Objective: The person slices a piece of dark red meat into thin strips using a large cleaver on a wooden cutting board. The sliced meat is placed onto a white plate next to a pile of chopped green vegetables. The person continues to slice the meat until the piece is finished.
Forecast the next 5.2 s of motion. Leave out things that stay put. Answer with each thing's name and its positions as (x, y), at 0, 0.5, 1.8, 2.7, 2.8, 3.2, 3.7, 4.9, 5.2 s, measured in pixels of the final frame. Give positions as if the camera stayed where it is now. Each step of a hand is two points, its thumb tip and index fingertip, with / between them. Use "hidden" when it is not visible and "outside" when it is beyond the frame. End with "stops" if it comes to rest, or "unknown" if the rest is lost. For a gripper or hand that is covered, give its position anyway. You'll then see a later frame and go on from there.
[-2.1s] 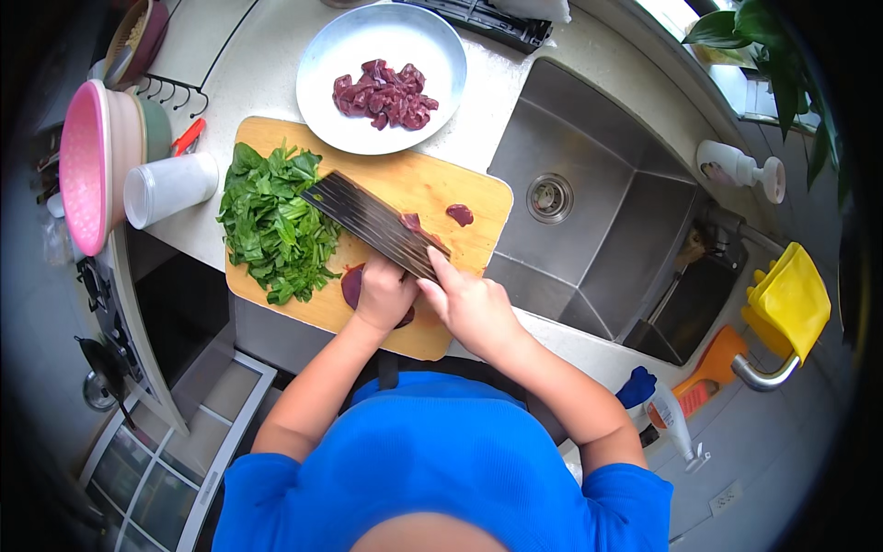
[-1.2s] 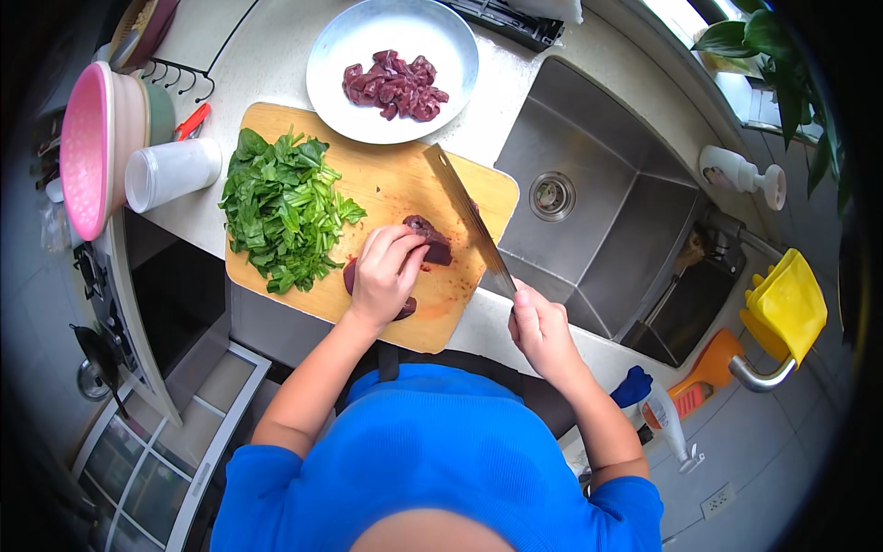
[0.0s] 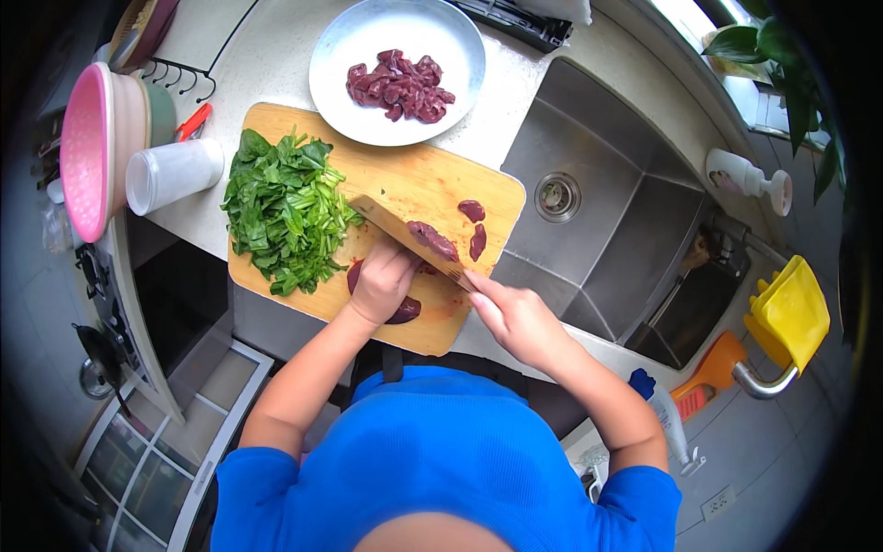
large dark cleaver: (418, 247) (430, 233) (470, 283) (629, 312) (632, 318) (635, 317) (627, 308) (427, 246) (436, 253)
chunk of dark red meat: (428, 250) (426, 248) (426, 244) (405, 221) (405, 221) (405, 221) (405, 221) (422, 245) (426, 257)
left hand: (411, 258)/(416, 249) (405, 267)/(412, 258) (420, 220)/(418, 216) (582, 248)/(582, 241) (580, 246)/(590, 236) (569, 225)/(586, 210) (510, 220)/(518, 217) (420, 261)/(429, 246) (414, 257)/(426, 242)
right hand: (475, 299)/(469, 273) (480, 278)/(472, 267) (510, 348)/(505, 327) (614, 377)/(614, 353) (616, 381)/(618, 356) (618, 376)/(616, 353) (613, 367)/(608, 345) (462, 307)/(470, 277) (478, 313)/(483, 282)

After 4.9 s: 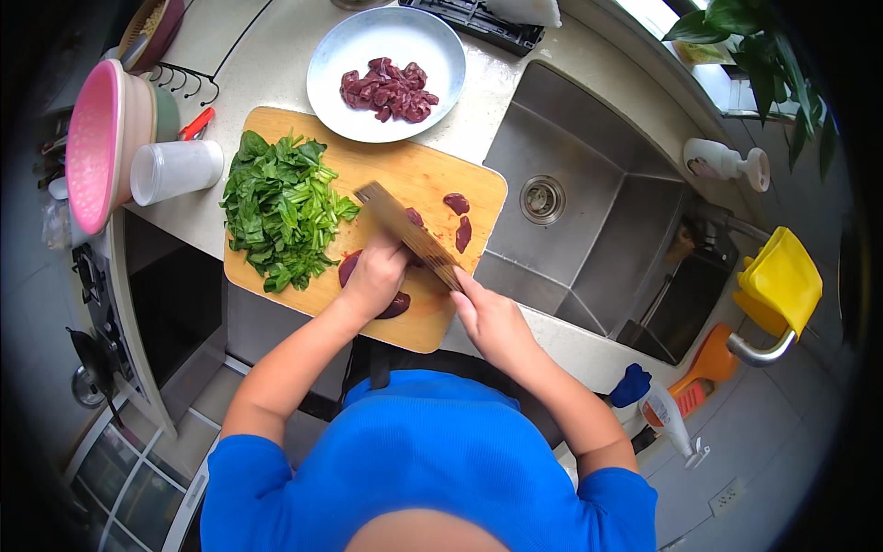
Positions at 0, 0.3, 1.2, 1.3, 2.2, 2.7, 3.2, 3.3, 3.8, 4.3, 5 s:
large dark cleaver: (415, 240) (424, 247) (430, 261) (418, 248) (422, 258) (439, 216) (422, 263) (413, 256) (397, 235) (449, 197) (439, 247)
left hand: (409, 257)/(418, 242) (403, 252)/(414, 237) (394, 252)/(407, 231) (402, 256)/(413, 235) (396, 256)/(405, 235) (396, 260)/(404, 240) (386, 260)/(399, 244) (388, 262)/(403, 246) (398, 260)/(412, 244) (403, 242)/(400, 228) (409, 232)/(415, 219)
right hand: (451, 297)/(458, 270) (466, 304)/(471, 275) (463, 323)/(474, 291) (449, 310)/(462, 276) (461, 314)/(468, 282) (481, 282)/(479, 255) (468, 319)/(473, 286) (452, 312)/(459, 277) (433, 291)/(442, 259) (491, 253)/(472, 268) (474, 313)/(474, 288)

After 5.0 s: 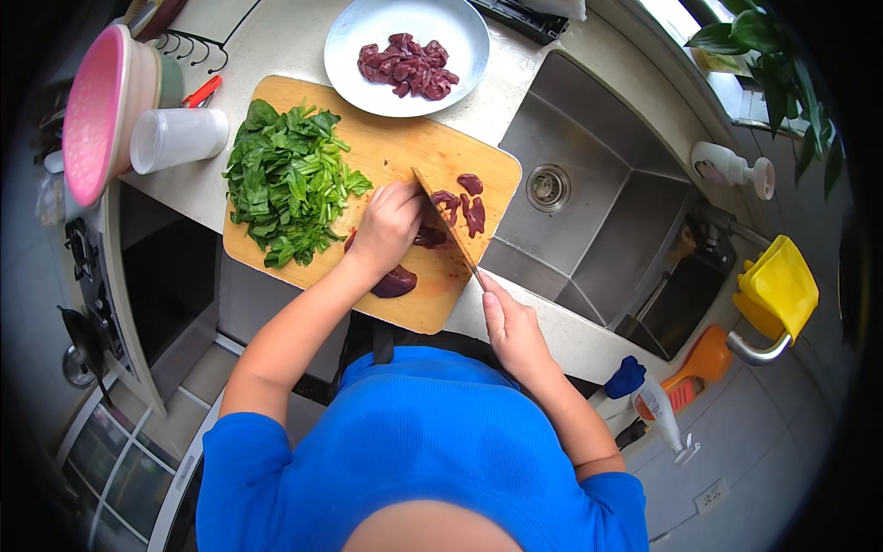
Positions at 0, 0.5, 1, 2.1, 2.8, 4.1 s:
large dark cleaver: (450, 228) (451, 196) (458, 206) (393, 199) (422, 179) (415, 221)
left hand: (420, 211)/(426, 198) (402, 204)/(415, 190) (398, 248)/(406, 232) (402, 243)/(417, 222) (401, 236)/(409, 215) (395, 236)/(408, 215)
right hand: (483, 296)/(483, 271) (477, 262)/(480, 242) (495, 280)/(497, 248) (421, 258)/(437, 228) (461, 237)/(457, 224) (443, 270)/(451, 242)

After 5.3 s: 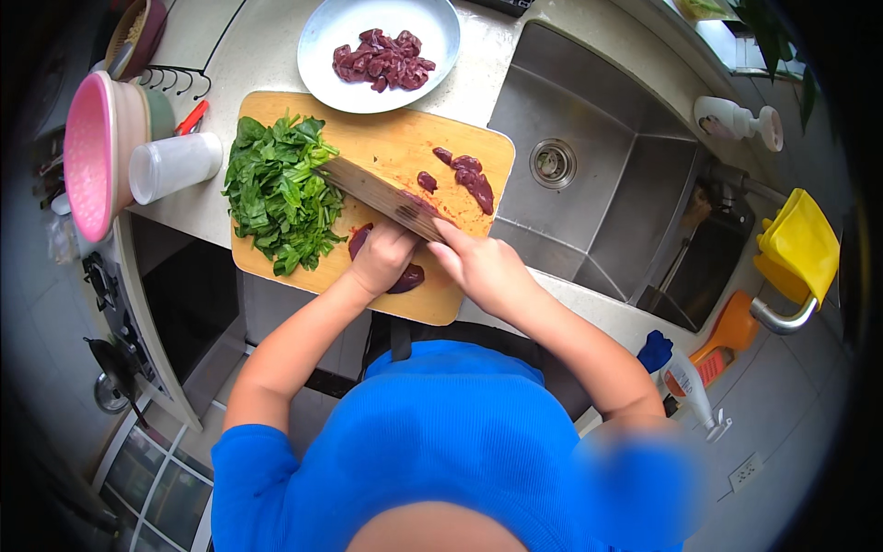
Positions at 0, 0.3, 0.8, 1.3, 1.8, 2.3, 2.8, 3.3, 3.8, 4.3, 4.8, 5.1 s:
large dark cleaver: (390, 201) (425, 226) (431, 178) (395, 205) (419, 214) (426, 246) (417, 228) (395, 209) (450, 195) (383, 198) (515, 183) (599, 182)
chunk of dark red meat: (414, 221) (417, 222) (423, 225) (421, 231) (419, 236) (411, 218) (405, 212) (410, 210) (426, 228) (413, 224) (398, 220) (389, 217)
left hand: (410, 238)/(419, 220) (405, 237)/(413, 222) (403, 237)/(416, 223) (405, 244)/(416, 225) (404, 235)/(416, 222) (397, 239)/(411, 221) (400, 232)/(414, 216) (404, 235)/(418, 217) (410, 234)/(422, 220) (409, 242)/(422, 225) (431, 205)/(435, 173) (480, 214)/(490, 188)
right hand: (437, 253)/(440, 226) (459, 271)/(464, 243) (483, 246)/(483, 221) (431, 258)/(439, 232) (467, 279)/(470, 250) (471, 301)/(475, 271) (465, 279)/(469, 252) (451, 257)/(449, 230) (498, 264)/(495, 243) (435, 255)/(439, 227) (559, 249)/(533, 268) (628, 245)/(588, 290)

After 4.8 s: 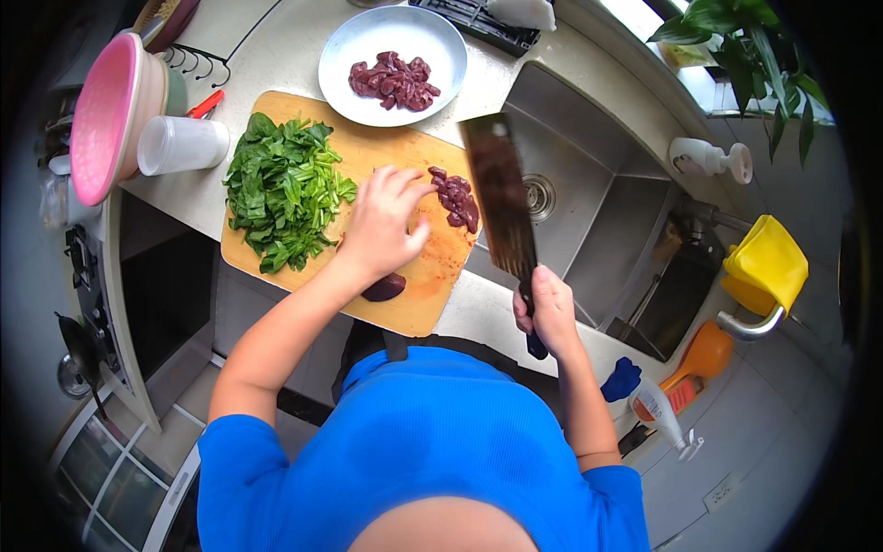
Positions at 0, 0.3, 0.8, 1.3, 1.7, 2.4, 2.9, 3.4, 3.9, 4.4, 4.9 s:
large dark cleaver: (502, 204) (578, 207) (571, 215) (496, 223) (470, 210) (512, 195) (499, 227) (439, 247) (426, 236) (442, 207) (380, 202)
chunk of dark red meat: (399, 219) (392, 214) (392, 214) (392, 214) (392, 214) (398, 218) (420, 218) (422, 218) (423, 224) (419, 215) (417, 215)
bunch of thin meat slices: (455, 199) (461, 203) (447, 203) (447, 204) (452, 185) (397, 82) stops
left hand: (422, 218)/(430, 189) (465, 233)/(477, 209) (442, 209)/(455, 184) (435, 202)/(443, 182) (458, 176)/(458, 160) (390, 209)/(410, 194) (405, 230)/(419, 214) (406, 242)/(417, 223) (410, 245)/(421, 223) (405, 239)/(414, 219) (402, 244)/(413, 224)
right hand: (538, 265)/(512, 283) (601, 263)/(563, 305) (593, 270)/(558, 314) (508, 267)/(510, 281) (480, 262)/(484, 279) (520, 265)/(527, 272) (503, 298)/(504, 294) (476, 314)/(487, 279) (465, 291)/(476, 259) (484, 277)/(487, 248) (427, 258)/(436, 230)

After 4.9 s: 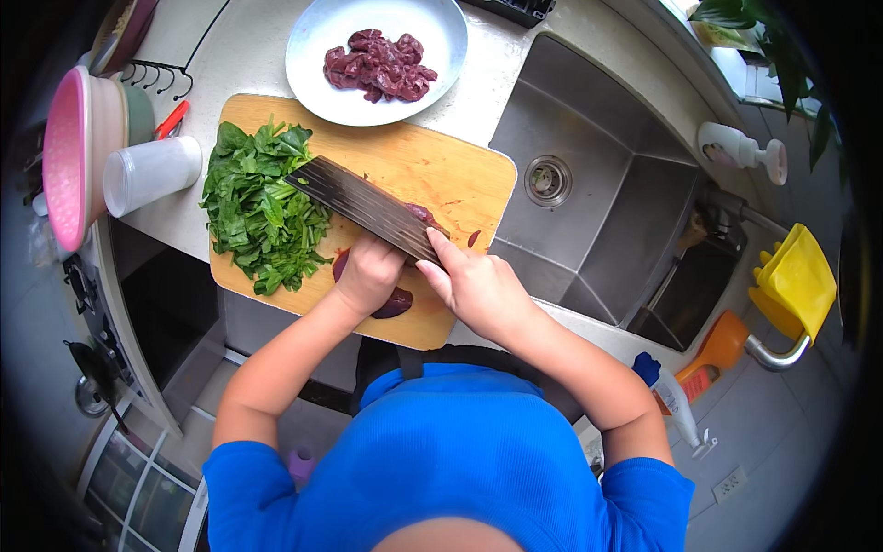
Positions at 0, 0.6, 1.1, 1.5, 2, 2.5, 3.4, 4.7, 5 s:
large dark cleaver: (374, 211) (425, 249) (447, 213) (419, 250) (430, 243) (463, 207) (430, 249) (385, 206) (399, 216)
chunk of dark red meat: (418, 221) (415, 237) (416, 226) (407, 234) (410, 254) (418, 230) (409, 256) (416, 250) (415, 252)
left hand: (405, 253)/(414, 231) (404, 256)/(412, 233) (398, 249)/(409, 233) (386, 249)/(395, 232) (394, 249)/(405, 229) (393, 247)/(402, 231) (393, 249)/(402, 233) (399, 250)/(408, 235) (403, 252)/(410, 233)
right hand: (432, 273)/(442, 238) (475, 310)/(481, 275) (491, 289)/(493, 260) (471, 309)/(479, 275) (478, 300)/(480, 266) (505, 294)/(505, 266) (472, 304)/(478, 270) (440, 270)/(445, 246) (443, 278)/(447, 250)

